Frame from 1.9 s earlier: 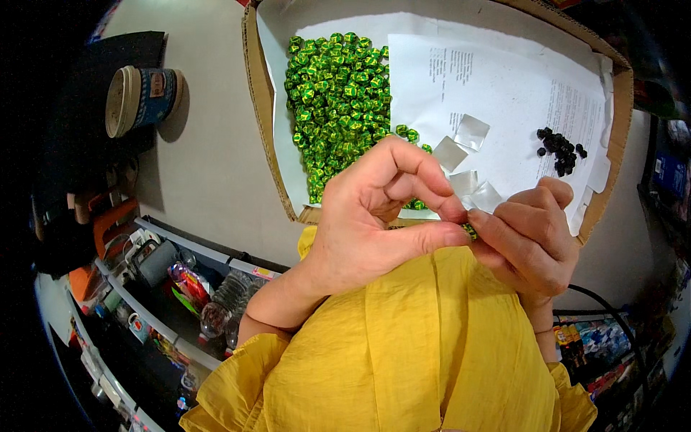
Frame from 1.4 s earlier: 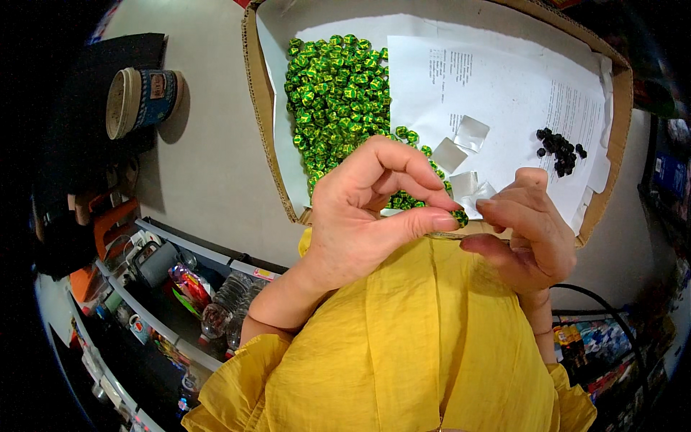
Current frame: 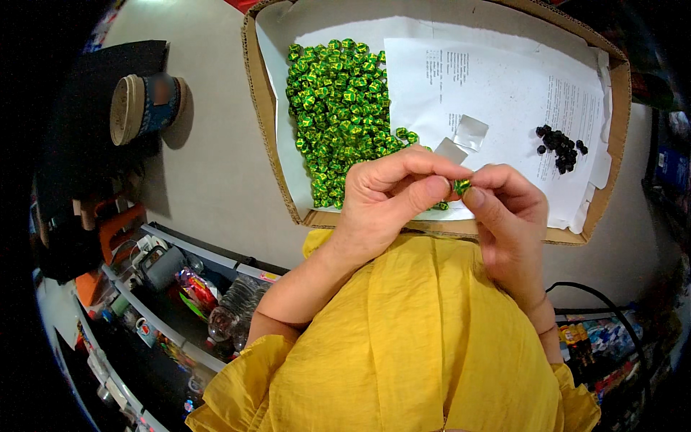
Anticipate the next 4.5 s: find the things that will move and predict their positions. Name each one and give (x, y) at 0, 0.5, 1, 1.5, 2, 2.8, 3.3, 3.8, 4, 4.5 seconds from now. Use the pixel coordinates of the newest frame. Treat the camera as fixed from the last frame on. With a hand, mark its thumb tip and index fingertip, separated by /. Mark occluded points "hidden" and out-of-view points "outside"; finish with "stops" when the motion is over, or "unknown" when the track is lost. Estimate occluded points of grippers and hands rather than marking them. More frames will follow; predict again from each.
green and silver foil wrapper: (470, 133) (470, 133) (485, 128) (490, 148) (495, 156) (493, 172) (493, 174) (486, 182) (483, 185) (482, 179)
small black candy: (541, 150) (541, 150) (541, 150) (541, 150) (541, 150) (541, 150) (541, 150) (541, 150) (541, 161) (491, 179)
left hand: (450, 196)/(455, 176) (349, 127)/(359, 108) (453, 150)/(463, 135) (476, 157)/(475, 124) (477, 163)/(474, 135) (477, 174)/(469, 157) (486, 169)/(496, 139) (473, 176)/(471, 165) (477, 176)/(473, 168) (474, 172)/(481, 159)
right hand: (465, 197)/(464, 185) (500, 153)/(508, 145) (497, 133)/(509, 128) (494, 152)/(502, 139) (499, 164)/(505, 149) (506, 174)/(508, 168) (513, 175)/(513, 171) (545, 161)/(551, 160) (541, 165)/(550, 160) (491, 192)/(506, 184)

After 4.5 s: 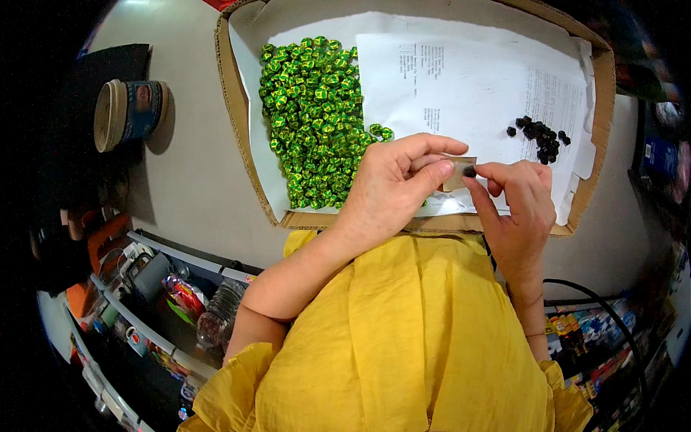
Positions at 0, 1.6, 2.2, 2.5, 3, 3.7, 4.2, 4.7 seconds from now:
green and silver foil wrapper: (459, 173) (462, 172) (465, 183) (461, 187) (473, 188) (472, 194) (468, 202) (455, 212)
small black candy: (469, 172) (456, 173) (456, 184) (452, 184) (467, 195) (464, 202) (461, 205) hidden
left hand: (452, 166)/(459, 153) (443, 173)/(454, 124) (446, 183)/(436, 141) (442, 187)/(429, 134) (452, 204)/(438, 150) (447, 220)/(441, 154) (444, 223)/(439, 155) (435, 230)/(444, 155)
right hand: (470, 185)/(485, 177) (461, 182)/(470, 175) (462, 192)/(467, 186) (463, 198)/(468, 189) (462, 198)/(470, 197) (462, 206)/(478, 205) (461, 209)/(478, 202) (456, 217)/(467, 207)

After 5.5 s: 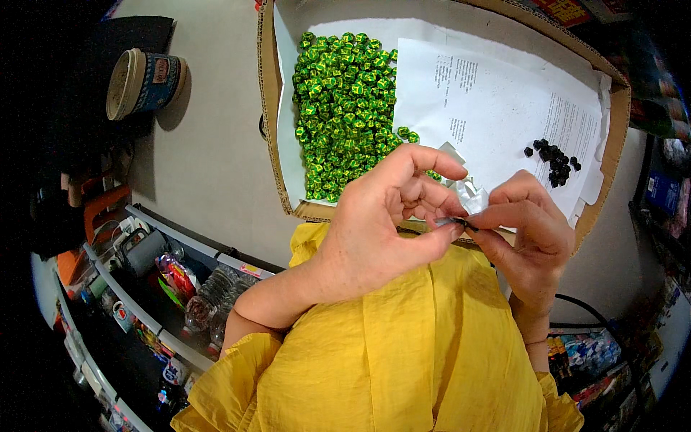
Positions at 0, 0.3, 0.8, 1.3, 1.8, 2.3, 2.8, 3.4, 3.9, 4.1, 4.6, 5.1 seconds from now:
green and silver foil wrapper: (457, 222) (463, 219) (474, 215) (473, 218) (485, 199) (478, 200) (460, 208) (473, 192) (474, 205) (471, 212) (486, 237) (478, 220)
left hand: (451, 231)/(455, 169) (451, 227)/(454, 164) (458, 219)/(456, 168) (459, 229)/(456, 167) (465, 214)/(444, 154) (464, 214)/(448, 155) (441, 217)/(458, 152) (457, 200)/(435, 142) (455, 218)/(442, 156) (454, 221)/(448, 163) (467, 242)/(472, 218) (468, 232)/(463, 209)
right hand: (472, 234)/(478, 216) (483, 258)/(481, 232) (488, 260)/(482, 241) (488, 227)/(497, 220) (482, 209)/(496, 202) (474, 221)/(486, 205) (466, 219)/(477, 208) (479, 206)/(490, 193) (474, 212)/(484, 191) (477, 215)/(484, 200) (477, 242)/(487, 222) (475, 228)/(485, 205)

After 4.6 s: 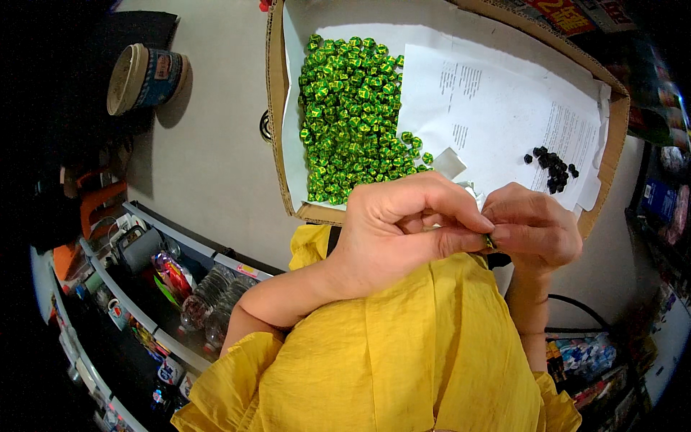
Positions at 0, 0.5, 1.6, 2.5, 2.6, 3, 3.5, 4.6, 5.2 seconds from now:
green and silver foil wrapper: (489, 241) (482, 224) (461, 202) (455, 200) (445, 195) (460, 200) (469, 230) (464, 220) (460, 223)
left hand: (470, 246)/(477, 222) (472, 236)/(468, 213) (446, 195)/(448, 180) (445, 207)/(438, 182) (442, 200)/(435, 177) (447, 202)/(448, 169) (462, 252)/(456, 218) (450, 234)/(447, 158) (453, 232)/(457, 167)
right hand: (480, 246)/(490, 226) (478, 232)/(488, 211) (454, 217)/(463, 200) (457, 219)/(466, 204) (452, 217)/(458, 199) (457, 215)/(471, 195) (461, 243)/(470, 222) (453, 232)/(474, 213) (444, 231)/(467, 215)

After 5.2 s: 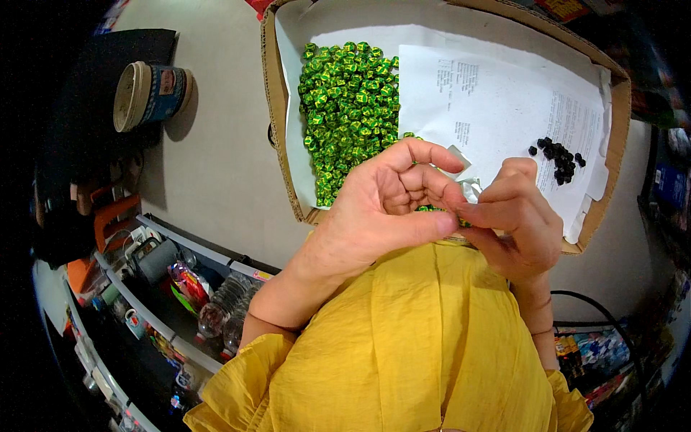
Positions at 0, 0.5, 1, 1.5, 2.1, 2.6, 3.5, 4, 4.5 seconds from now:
green and silver foil wrapper: (463, 221) (448, 187) hidden hidden hidden hidden hidden hidden hidden
green and silver foil wrapper: (470, 190) (470, 190) (466, 193) (478, 192) (476, 194) (479, 193) (483, 198) (483, 189) (484, 187)
small black candy: (532, 150) (532, 150) (532, 150) (532, 150) (536, 150) (486, 193) (479, 199) (481, 191) (484, 189)
left hand: (455, 230)/(457, 164) (438, 187)/(432, 152) (351, 131)/(364, 113) (468, 192)/(469, 174) (468, 192)/(465, 172) (470, 189)/(471, 174) (469, 196)/(470, 168) (468, 193)/(461, 162) (464, 198)/(459, 162)
right hand: (448, 229)/(469, 213) (450, 208)/(472, 177) (474, 187)/(488, 181) (487, 192)/(488, 188) (535, 160)/(540, 154) (485, 202)/(498, 196) (498, 214)/(511, 197) (499, 203)/(507, 189) (483, 194)/(490, 191)

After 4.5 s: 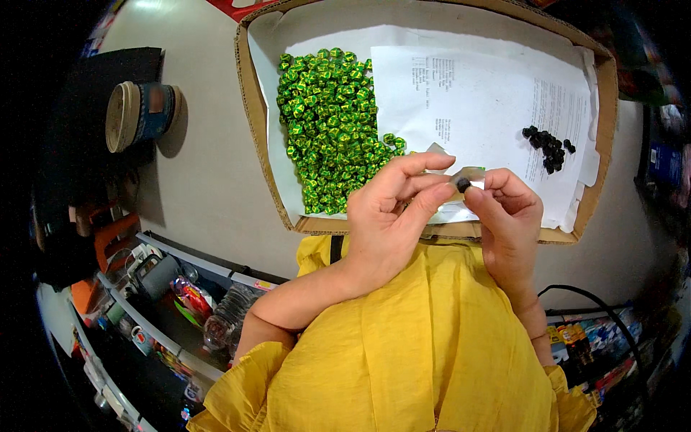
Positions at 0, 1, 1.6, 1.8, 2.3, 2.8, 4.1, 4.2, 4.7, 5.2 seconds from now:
green and silver foil wrapper: (465, 184) (457, 194) (467, 200) (467, 204) (458, 204) (456, 206) (457, 204) (464, 208) (474, 195) (480, 198)
small black candy: (463, 186) (455, 196) (465, 211) (461, 211) (453, 210) hidden hidden hidden hidden hidden
left hand: (448, 196)/(440, 160) (448, 191)/(439, 153) (456, 212)/(447, 180) (455, 222)/(449, 188) (453, 225)/(445, 181) (448, 217)/(448, 187) (452, 206)/(451, 174) (448, 206)/(444, 172) (460, 201)/(444, 161) (454, 199)/(444, 160)
right hand: (468, 190)/(475, 186) (477, 216)/(486, 205) (461, 226)/(480, 212) (460, 220)/(482, 194) (465, 214)/(472, 204) (468, 223)/(479, 215) (480, 230)/(477, 232) (475, 231)/(486, 222) (482, 199)/(493, 193) (468, 211)/(488, 194)

